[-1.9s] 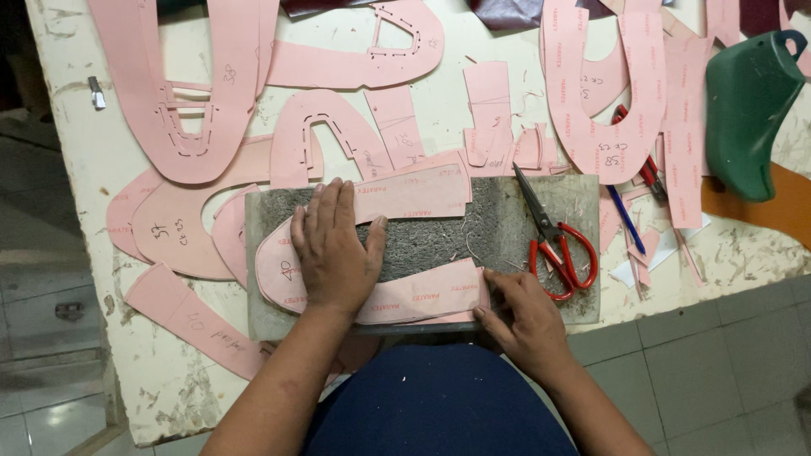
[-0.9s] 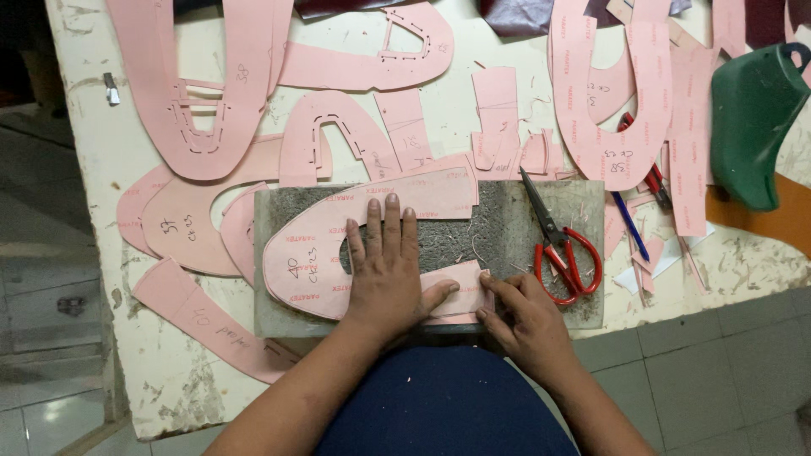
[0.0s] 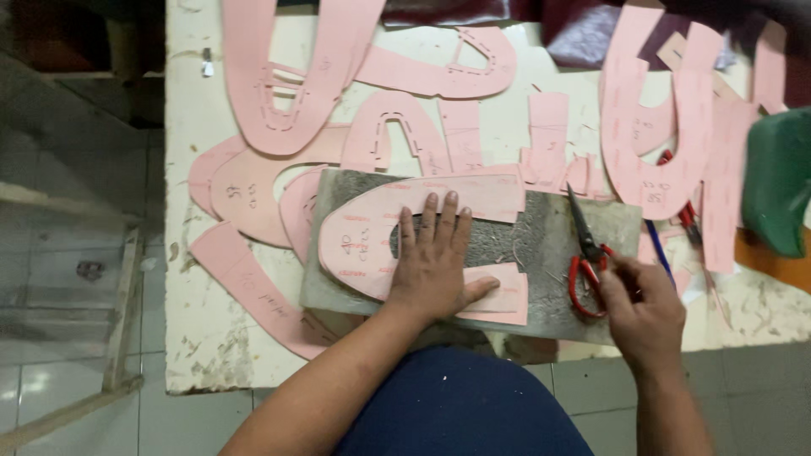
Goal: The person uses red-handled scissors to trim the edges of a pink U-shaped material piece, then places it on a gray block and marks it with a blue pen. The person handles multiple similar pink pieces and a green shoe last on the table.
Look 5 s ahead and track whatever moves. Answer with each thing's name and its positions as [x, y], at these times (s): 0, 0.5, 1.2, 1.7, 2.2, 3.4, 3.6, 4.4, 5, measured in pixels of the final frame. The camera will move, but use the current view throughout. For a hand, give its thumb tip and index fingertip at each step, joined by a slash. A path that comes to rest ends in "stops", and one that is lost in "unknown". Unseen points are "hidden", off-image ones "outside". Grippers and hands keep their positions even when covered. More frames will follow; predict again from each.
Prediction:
blue pen: [659, 251] [652, 254] [600, 314] [563, 308] [559, 310] [571, 255] [562, 237] [555, 240] [537, 320]
left hand: [494, 285]/[462, 209] [480, 283]/[460, 212] [480, 291]/[468, 232] [482, 294]/[468, 233] [481, 294]/[466, 234] [480, 297]/[460, 226] [481, 297]/[459, 223] [482, 300]/[462, 224] [473, 300]/[475, 283]
right hand: [605, 278]/[617, 260] [646, 271]/[663, 267] [547, 307]/[551, 294] [522, 301]/[525, 286] [519, 300]/[521, 286] [528, 248]/[530, 234] [522, 233]/[522, 221] [518, 235]/[520, 225] [516, 340]/[522, 318]

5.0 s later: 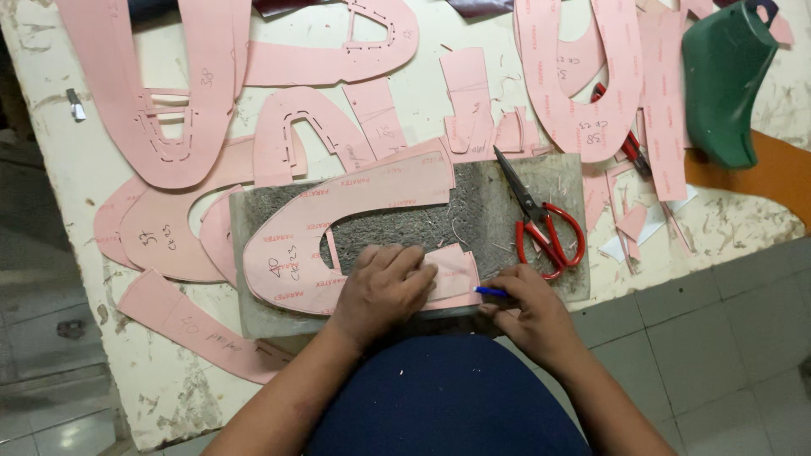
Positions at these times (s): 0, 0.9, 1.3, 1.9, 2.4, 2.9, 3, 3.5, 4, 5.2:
blue pen: [497, 291] [482, 305] [482, 304] [482, 305] [491, 293] [498, 289] [498, 290] [501, 287] stops
pink U-shaped pattern marked 40: [300, 256] [298, 250] [298, 249] [298, 249] [303, 251] [305, 241] [306, 242] [307, 238] [312, 245] [313, 247]
left hand: [434, 283]/[433, 266] [427, 306]/[427, 277] [426, 310]/[424, 279] [426, 309]/[424, 280] [423, 309]/[420, 282] [352, 314]/[352, 285] [350, 310]/[352, 282] [346, 299]/[339, 261] [289, 274]/[264, 242] [289, 251]/[264, 225]
right hand: [487, 311]/[489, 288] [482, 309]/[476, 284] [482, 309]/[476, 285] [482, 310]/[476, 286] [477, 297]/[485, 288] [481, 294]/[489, 284] stops

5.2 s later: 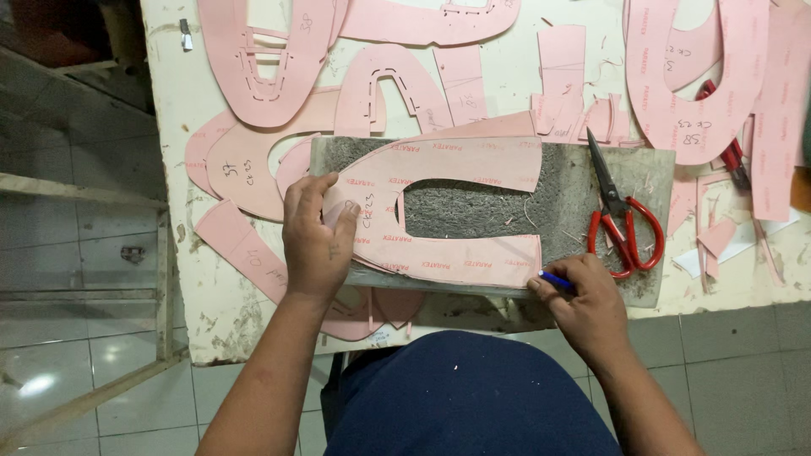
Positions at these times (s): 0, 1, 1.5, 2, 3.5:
left hand: [352, 206]/[334, 177] [354, 212]/[341, 185] [437, 286]/[438, 256] [479, 294]/[494, 261] [499, 284]/[505, 258]

